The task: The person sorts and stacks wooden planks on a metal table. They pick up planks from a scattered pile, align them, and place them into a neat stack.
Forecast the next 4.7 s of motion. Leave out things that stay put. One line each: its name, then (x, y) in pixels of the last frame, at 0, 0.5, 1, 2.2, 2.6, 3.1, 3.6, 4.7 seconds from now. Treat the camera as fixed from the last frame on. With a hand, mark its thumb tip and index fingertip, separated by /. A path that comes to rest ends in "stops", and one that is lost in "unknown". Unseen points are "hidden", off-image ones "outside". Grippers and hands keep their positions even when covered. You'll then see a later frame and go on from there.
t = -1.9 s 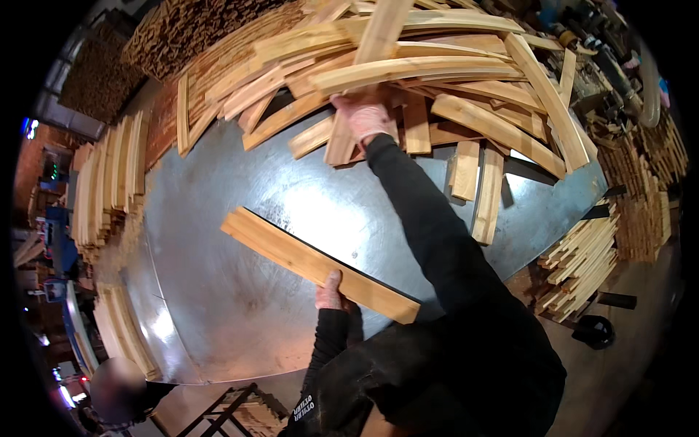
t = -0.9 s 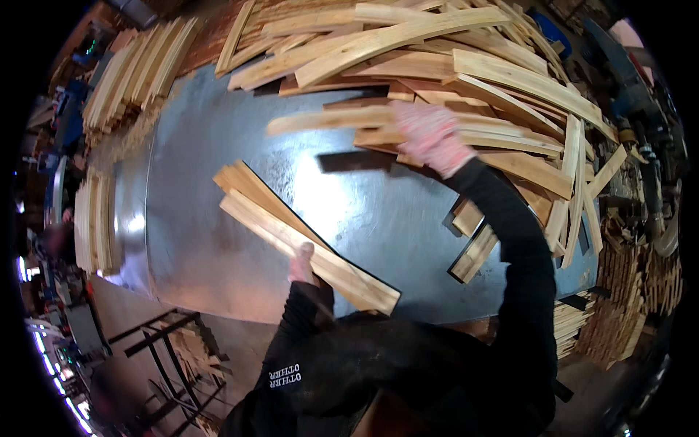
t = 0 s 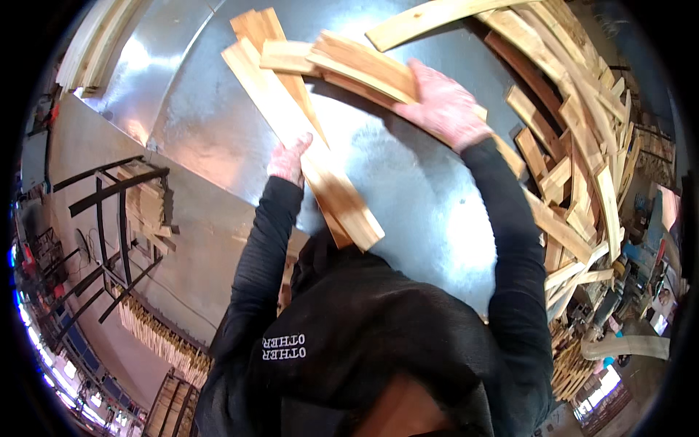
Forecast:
bundle of wooden planks: (297, 131) (250, 102) (256, 144) (233, 80) (246, 78) (226, 96) (232, 101) (224, 62)
reddish wooden plank: (388, 76) (450, 64) (348, 133) hidden hidden hidden hidden hidden
pair of wooden planks: (371, 93) (394, 126) (394, 126) (319, 95) (303, 76) hidden hidden hidden
pale wooden plank: (448, 13) (448, 13) (448, 13) (448, 13) (448, 13) (442, 2) (253, 76) hidden
left hand: (307, 135)/(304, 130) (247, 116)/(234, 118) (276, 173)/(237, 158) (235, 122)/(201, 96) (247, 122)/(210, 93) (203, 111)/(199, 82) (223, 104)/(204, 79) (327, 95)/(336, 91)
right hand: (405, 117)/(416, 66) (410, 71)/(434, 41) (332, 154)/(344, 137) (304, 100)/(305, 94) (291, 67)/(277, 80) (413, 56)/(445, 60) (254, 126)/(252, 115) (460, 25)/(502, 30)

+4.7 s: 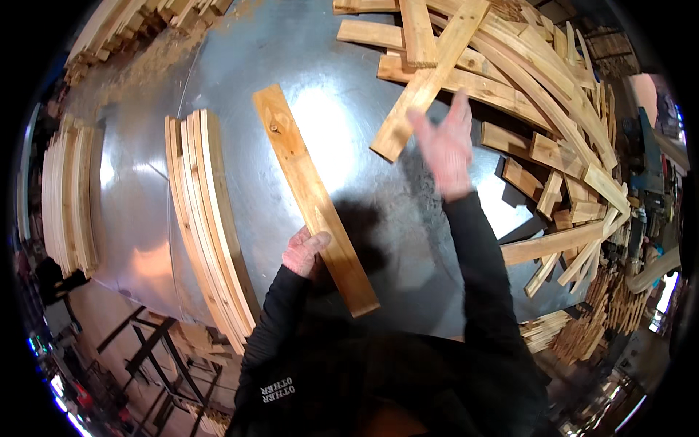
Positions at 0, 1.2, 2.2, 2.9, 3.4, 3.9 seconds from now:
knotty wooden plank: (311, 197) (258, 177) (258, 177) (258, 177) (258, 177) (256, 222)
pair of pale wooden planks: (431, 76) (332, 123) (303, 159) (254, 239) (144, 250) (140, 260)
brown wooden plank: (464, 87) (457, 84) (363, 185) (377, 181) (374, 214) (353, 231)
pale wooden plank: hidden hidden (380, 4) (398, 146) (371, 145) (353, 164)
left hand: (323, 234)/(327, 219) (307, 210)/(300, 199) (345, 221)/(331, 198) (273, 262)/(258, 239) (169, 271)/(153, 268) (304, 292)/(268, 262)
right hand: (417, 111)/(460, 92) (442, 58)/(451, 28) (331, 30)/(376, 17) (425, 239)/(440, 191) (390, 251)/(395, 228) (368, 249)/(341, 248)

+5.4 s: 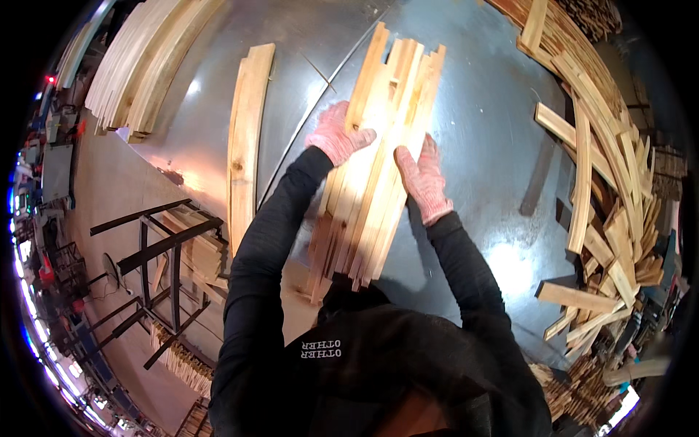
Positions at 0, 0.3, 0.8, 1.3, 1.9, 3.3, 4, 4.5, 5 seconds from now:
bundle of wooden planks: (379, 158) (442, 64) (442, 173) (430, 187) (256, 115) (131, 98) (386, 134) stops
pair of pale wooden planks: (247, 142) (247, 142) (247, 142) (237, 157) (174, 146) (120, 91) hidden hidden hidden
tan wooden plank: hidden hidden hidden hidden hidden hidden (504, 246) (555, 245) (502, 278)
brown wooden plank: hidden hidden hidden hidden hidden hidden (544, 279) (506, 236) (484, 283)
striped wooden plank: hidden hidden hidden hidden hidden hidden hidden (602, 309) (601, 253)
left hand: (370, 134)/(349, 103) (444, 46)/outside (422, 158)/(395, 134) (232, 178)/(213, 187) (205, 205)/(200, 194) (170, 122)/(157, 110) (504, 256)/(501, 248) (522, 283)/(514, 279) (559, 227)/(557, 198)
right hand: (403, 150)/(418, 133) (484, 87)/(484, 71) (465, 181)/(469, 159) (441, 207)/(465, 182) (298, 118)/(334, 97) (451, 213)/(476, 198) (573, 289)/(578, 312) (519, 304)/(543, 289) (628, 245)/(625, 262)

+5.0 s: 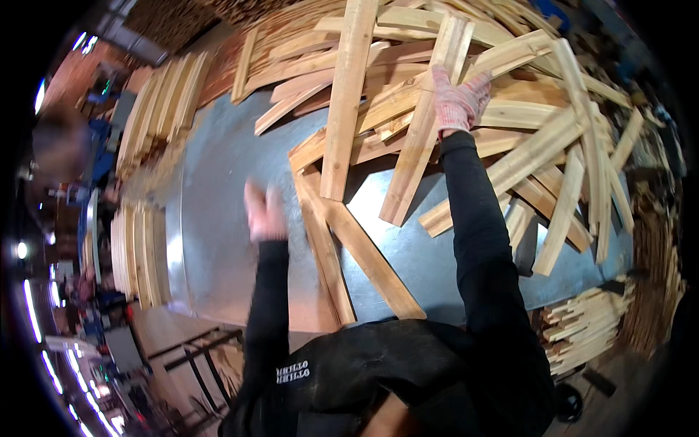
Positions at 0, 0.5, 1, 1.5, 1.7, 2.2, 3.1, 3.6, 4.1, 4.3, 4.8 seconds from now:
brown wooden plank: (366, 253) (366, 253) (366, 253) (366, 253) (366, 253) (366, 253) (318, 256) (302, 216) hidden hidden hidden
bundle of wooden planks: (347, 93) (273, 177) (218, 274) (198, 284) (181, 282) (175, 261) (169, 280) (168, 290) (157, 285) (157, 284) (166, 280)
striped wooden plank: (428, 120) (303, 164) (272, 233) hidden hidden hidden hidden hidden hidden hidden hidden
pale knotty wooden plank: hidden (301, 151) (301, 151) (301, 151) (301, 151) (285, 168) hidden hidden hidden hidden hidden
left hand: (276, 190)/(250, 181) (309, 173)/(276, 156) (269, 252)/(254, 244) (239, 251)/(244, 249) (229, 256)/(230, 256) (236, 250)/(219, 245) (223, 269)/(201, 259) (218, 288)/(201, 278) (234, 281)/(207, 273) (230, 281)/(207, 271) (230, 272)/(216, 274)
right hand: (428, 68)/(486, 77) (299, 173)/(315, 142) (312, 255)/(321, 239) (240, 264)/(252, 240) (245, 248)/(263, 215) (247, 200)/(275, 183) (298, 279)/(272, 254) (251, 250)/(258, 219) (218, 249)/(234, 247) (229, 246)/(240, 240) (243, 287)/(245, 264)

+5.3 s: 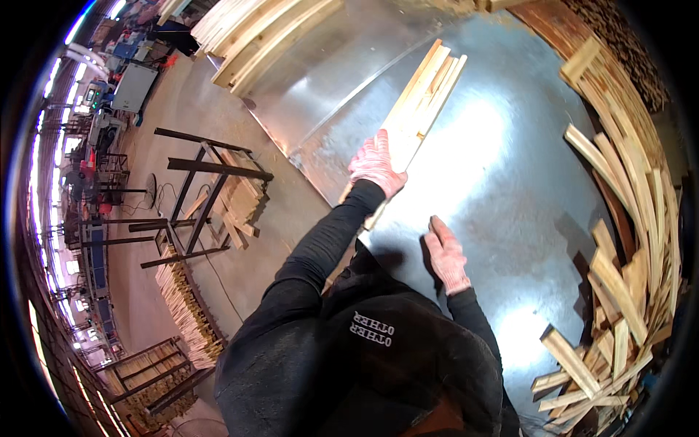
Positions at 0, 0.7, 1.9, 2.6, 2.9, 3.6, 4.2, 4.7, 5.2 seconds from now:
bundle of wooden planks: (406, 129) (288, 30) hidden (357, 77) (357, 77) (357, 77) (357, 77) (357, 77) hidden
curved wooden plank: hidden hidden (619, 241) (627, 227) (627, 227) hidden hidden hidden hidden
bundle of wooden planks: hidden hidden (579, 361) (589, 317) (584, 302) (578, 339) (479, 245) (422, 213) (431, 227)
pale wooden plank: hidden hidden (611, 397) (609, 400) (596, 402) hidden hidden hidden hidden
pale wooden plank: hidden hidden (617, 335) (617, 335) (617, 335) (582, 297) hidden hidden hidden
pale wooden plank: hidden hidden hidden hidden hidden (618, 357) (618, 357) (618, 354) (577, 389)
left hand: (400, 172)/(376, 129) (285, 76)/(276, 58) (543, 273)/(552, 256) (537, 339)/(565, 315) (531, 332)/(557, 310) (558, 369)/(561, 357) (480, 277)/(456, 244) (414, 250)/(398, 208) (559, 337)/(559, 326)
right hand: (429, 235)/(435, 219) (378, 208)/(387, 199) (591, 363)/(585, 385) (598, 386)/(603, 400) (582, 401)/(587, 408) (570, 394)/(585, 364) (478, 323)/(485, 295) (599, 345)/(624, 336) (547, 377)/(553, 370)

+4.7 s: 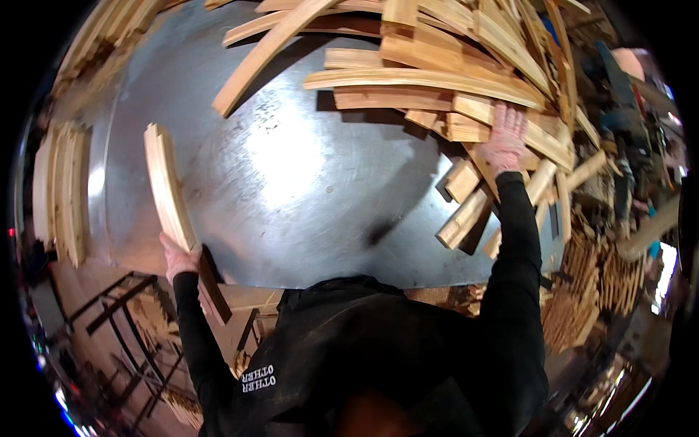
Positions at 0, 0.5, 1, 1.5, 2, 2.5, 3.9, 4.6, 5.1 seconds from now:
bundle of wooden planks: (177, 219) (179, 224) (179, 224) (179, 224) (180, 208) (170, 164) (81, 185) stops
pale wooden plank: (513, 126) (416, 222) (254, 241) (215, 222) hidden hidden hidden hidden hidden
reddish wooden plank: hidden (416, 190) (274, 237) (287, 176) hidden hidden hidden hidden hidden
curved tan wooden plank: (268, 46) (268, 46) (268, 46) (268, 46) (268, 46) (268, 46) (160, 78) (138, 29) outside
left hand: (198, 245)/(159, 232) (306, 196)/(341, 178) (253, 274)/(292, 233) (237, 261)/(223, 246) (222, 260)/(180, 247) (159, 210)/(166, 218) (141, 135)/(164, 141) (136, 74)/(134, 77) (183, 58)/(178, 49)
right hand: (482, 140)/(501, 104) (365, 242)/(361, 230) (317, 247)/(307, 186) (279, 187)/(290, 189) (188, 224)/(210, 200) (178, 225)/(191, 195) (183, 87)/(185, 79) (204, 103)/(204, 102) (273, 22)/(269, 11)

